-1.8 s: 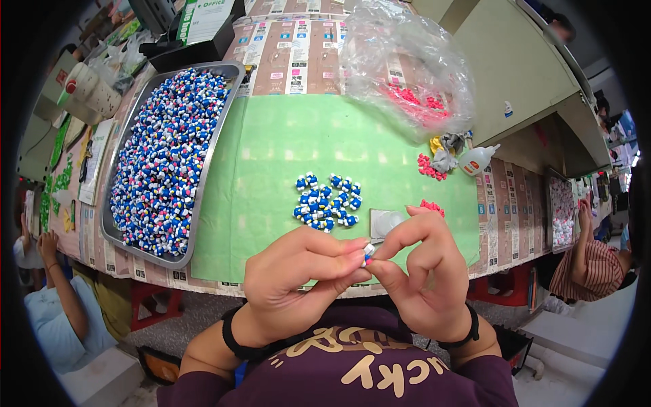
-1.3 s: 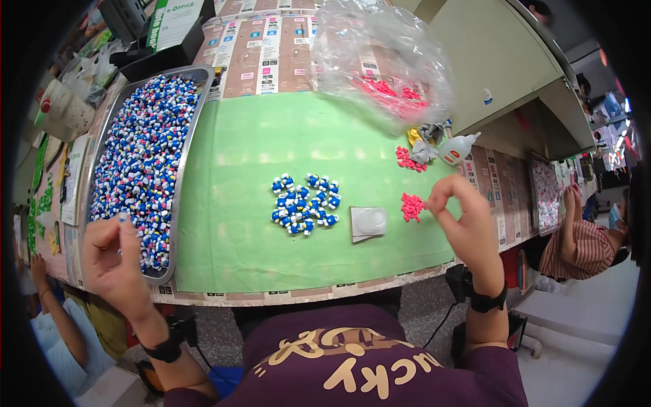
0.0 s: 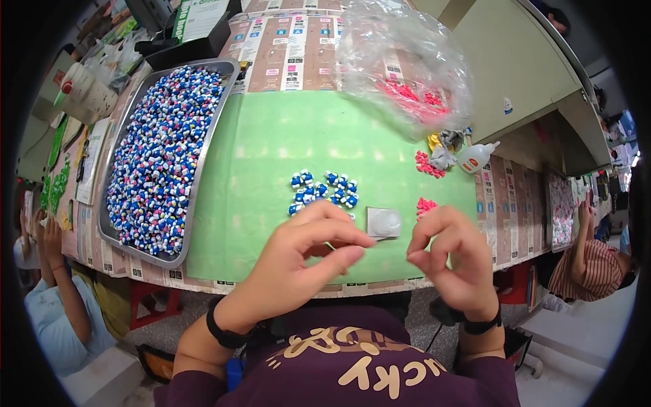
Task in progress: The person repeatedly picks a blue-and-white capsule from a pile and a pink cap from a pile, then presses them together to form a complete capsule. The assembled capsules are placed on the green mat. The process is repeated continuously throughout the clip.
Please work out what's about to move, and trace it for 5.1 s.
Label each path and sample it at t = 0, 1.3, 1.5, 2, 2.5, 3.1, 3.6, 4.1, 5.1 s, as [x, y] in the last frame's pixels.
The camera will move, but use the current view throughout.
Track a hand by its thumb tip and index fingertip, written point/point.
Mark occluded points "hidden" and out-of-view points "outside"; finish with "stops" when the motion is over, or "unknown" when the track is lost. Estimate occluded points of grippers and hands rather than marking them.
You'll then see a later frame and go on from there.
blue-and-white capsule figure: hidden [320, 244] [312, 245] [334, 236] [357, 241] [176, 206] hidden hidden hidden
blue-and-white capsule figure: hidden hidden hidden hidden hidden [310, 225] [313, 227] [292, 221] [357, 259]
tiny pink cap: hidden hidden hidden [394, 221] [364, 247] hidden hidden hidden hidden
left hand: [357, 252]/[369, 240] [315, 247]/[328, 238] [310, 240]/[325, 240] [330, 243]/[343, 220] [355, 258]/[351, 239] [178, 210]/[168, 207] [302, 233]/[306, 220] [292, 230]/[296, 218] [369, 266]/[375, 258]
right hand: [412, 258]/[428, 260] [414, 216]/[410, 219] [411, 213]/[417, 216] [408, 225]/[424, 229] [370, 256]/[404, 267] [444, 209]/[467, 209] [453, 226]/[459, 224] [441, 231]/[442, 228] [406, 263]/[411, 264]

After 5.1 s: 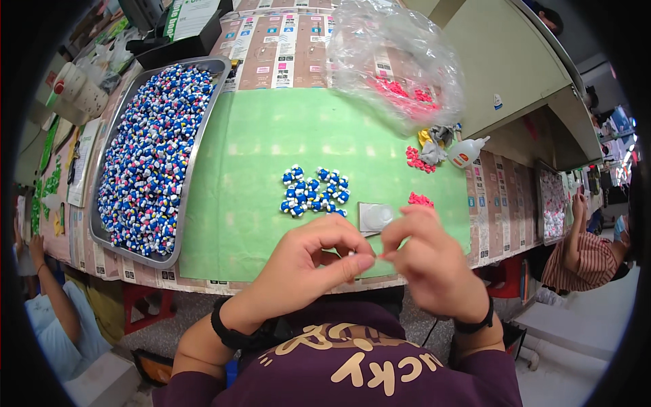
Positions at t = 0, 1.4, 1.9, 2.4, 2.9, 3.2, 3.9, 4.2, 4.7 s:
blue-and-white capsule figure: [350, 253] [362, 227] [359, 247] [136, 195] hidden hidden hidden hidden hidden
blue-and-white capsule figure: hidden hidden hidden hidden [289, 209] [269, 206] [264, 219] [274, 220] [291, 223]
tiny pink cap: [379, 256] [372, 237] [361, 253] hidden hidden hidden hidden hidden hidden
tiny pink cap: hidden hidden hidden hidden hidden hidden hidden [398, 253] [384, 274]
left hand: [363, 260]/[369, 252] [354, 244]/[351, 220] [354, 261]/[354, 249] [138, 203]/[129, 196] [285, 220]/[290, 204] [268, 212]/[271, 204] [260, 223]/[267, 215] [364, 258]/[377, 242] [374, 270]/[380, 269]
right hand: [399, 256]/[405, 257] [385, 236]/[403, 240] [365, 252]/[405, 235] [447, 208]/[455, 206] [439, 210]/[443, 206] [443, 214]/[446, 209] [440, 203]/[445, 202] [402, 249]/[427, 254] [400, 276]/[412, 278]

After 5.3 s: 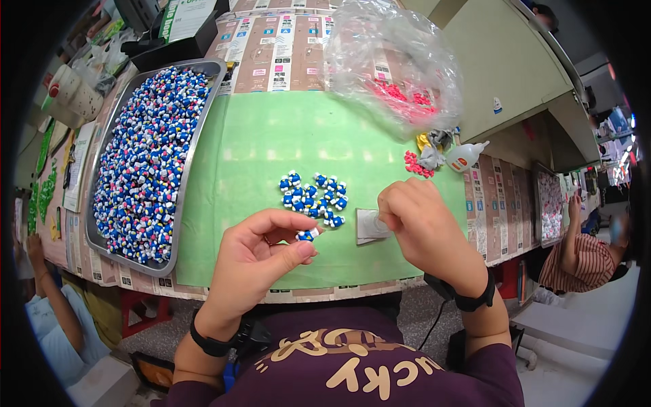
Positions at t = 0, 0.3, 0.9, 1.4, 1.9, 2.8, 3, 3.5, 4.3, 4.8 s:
blue-and-white capsule figure: [307, 235] [316, 232] [354, 241] [342, 251] hidden hidden hidden hidden hidden hidden
blue-and-white capsule figure: hidden hidden hidden [299, 222] [299, 222] hidden hidden hidden [303, 228] [310, 231]
tiny pink cap: [385, 233] [386, 214] [361, 249] [342, 259] hidden hidden hidden hidden hidden hidden
left hand: [307, 247]/[311, 222] [314, 248]/[317, 218] [351, 262]/[344, 236] [335, 266]/[335, 255] [140, 199]/[130, 198] [272, 235]/[272, 223] [312, 239]/[321, 230] [345, 252]/[348, 256] [299, 237]/[305, 217] [308, 244]/[313, 218]
right hand: [397, 219]/[395, 219] [405, 217]/[403, 216] [366, 252]/[399, 258] [348, 257]/[384, 257] [444, 208]/[459, 208] [434, 203]/[438, 202] [421, 215]/[424, 209] [363, 271]/[379, 274] [399, 218]/[395, 218] [406, 219]/[403, 217]

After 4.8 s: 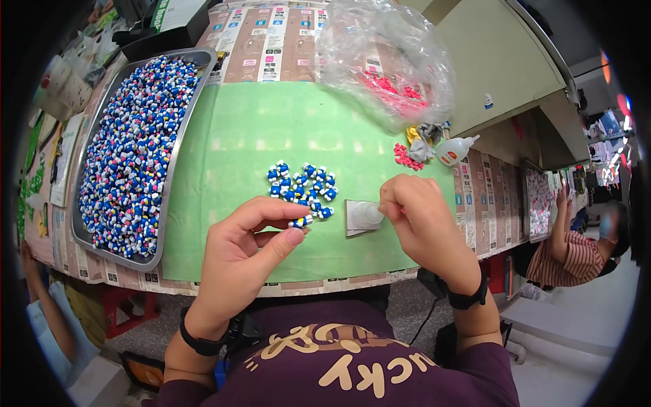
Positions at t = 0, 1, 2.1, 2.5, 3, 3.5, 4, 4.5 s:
small white glue bottle: [454, 151] [454, 151] [458, 152] [467, 153] [417, 212] [413, 211] [411, 211] [442, 188]
blue-and-white capsule figure: [300, 222] [330, 230] [172, 200] hidden hidden hidden hidden hidden
left hand: [298, 236]/[303, 209] [324, 252]/[320, 232] [172, 213]/[165, 203] [135, 191]/[126, 177] [319, 221]/[337, 192] [305, 223]/[321, 205] [318, 228]/[326, 208] [321, 231]/[322, 220]
right hand: [396, 212]/[394, 209] [338, 239]/[370, 255] [463, 160]/[480, 146] [453, 159]/[462, 144] [417, 221]/[419, 202] [430, 213]/[418, 201] [428, 212]/[416, 200] [434, 198]/[448, 174]

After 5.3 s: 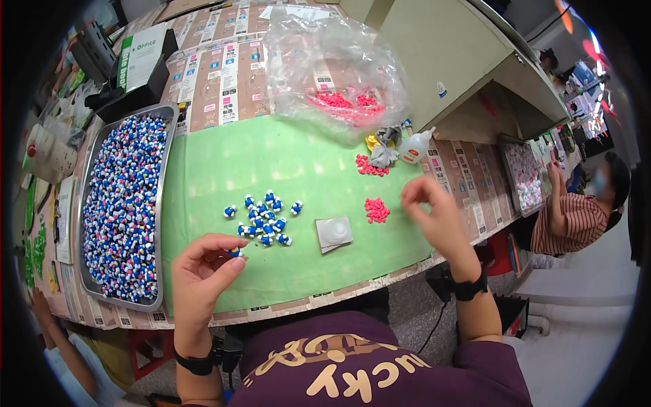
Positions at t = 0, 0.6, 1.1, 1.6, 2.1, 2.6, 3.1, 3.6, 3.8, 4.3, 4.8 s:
blue-and-white capsule figure: [235, 252] [249, 244] [301, 268] [291, 269] [273, 257] [257, 247] [296, 246] [308, 255] [244, 259] hidden hidden
tiny pink cap: hidden [390, 211] [365, 232] [320, 266] [358, 219] [336, 234] [305, 254] hidden hidden hidden hidden
left hand: [240, 261]/[239, 241] [249, 256]/[248, 226] [308, 271]/[321, 255] [314, 273]/[317, 267] [298, 263]/[303, 249] [259, 257]/[260, 231] [294, 262]/[287, 235] [308, 268]/[305, 253] [238, 263]/[230, 259] [221, 245]/[216, 226] [278, 249]/[278, 242]
right hand: [410, 197]/[415, 186] [402, 214]/[402, 210] [379, 238]/[387, 233] [330, 269]/[350, 268] [367, 217]/[378, 216] [358, 211]/[355, 208] [315, 256]/[340, 252] [319, 260]/[348, 255] [362, 225]/[395, 215] [402, 205]/[408, 201] [399, 209]/[400, 205]

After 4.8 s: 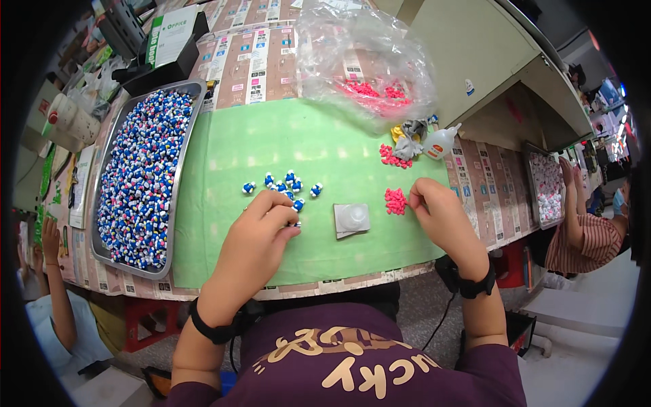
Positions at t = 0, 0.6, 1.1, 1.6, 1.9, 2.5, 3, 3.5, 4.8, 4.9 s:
blue-and-white capsule figure: [295, 223] [301, 228] [307, 234] [284, 233] [316, 230] [325, 241] [124, 214] hidden hidden hidden
tiny pink cap: hidden [333, 258] [371, 217] [365, 209] [341, 232] hidden hidden hidden hidden hidden
tiny pink cap: hidden hidden hidden hidden hidden hidden hidden [406, 203] [341, 246] [344, 245]
left hand: [293, 230]/[294, 223] [324, 253]/[337, 250] [313, 243]/[326, 229] [289, 246]/[290, 222] [319, 249]/[310, 225] [325, 259]/[320, 247] [132, 221]/[123, 215] [246, 198]/[244, 187] [328, 250]/[330, 242] [329, 246]/[334, 239]
right hand: [417, 203]/[419, 199] [342, 263]/[357, 265] [381, 227]/[384, 221] [383, 206]/[383, 203] [354, 230]/[376, 234] [333, 249]/[355, 245] [445, 182]/[462, 183] [417, 203]/[419, 201] [346, 252]/[376, 253] [350, 248]/[377, 250]

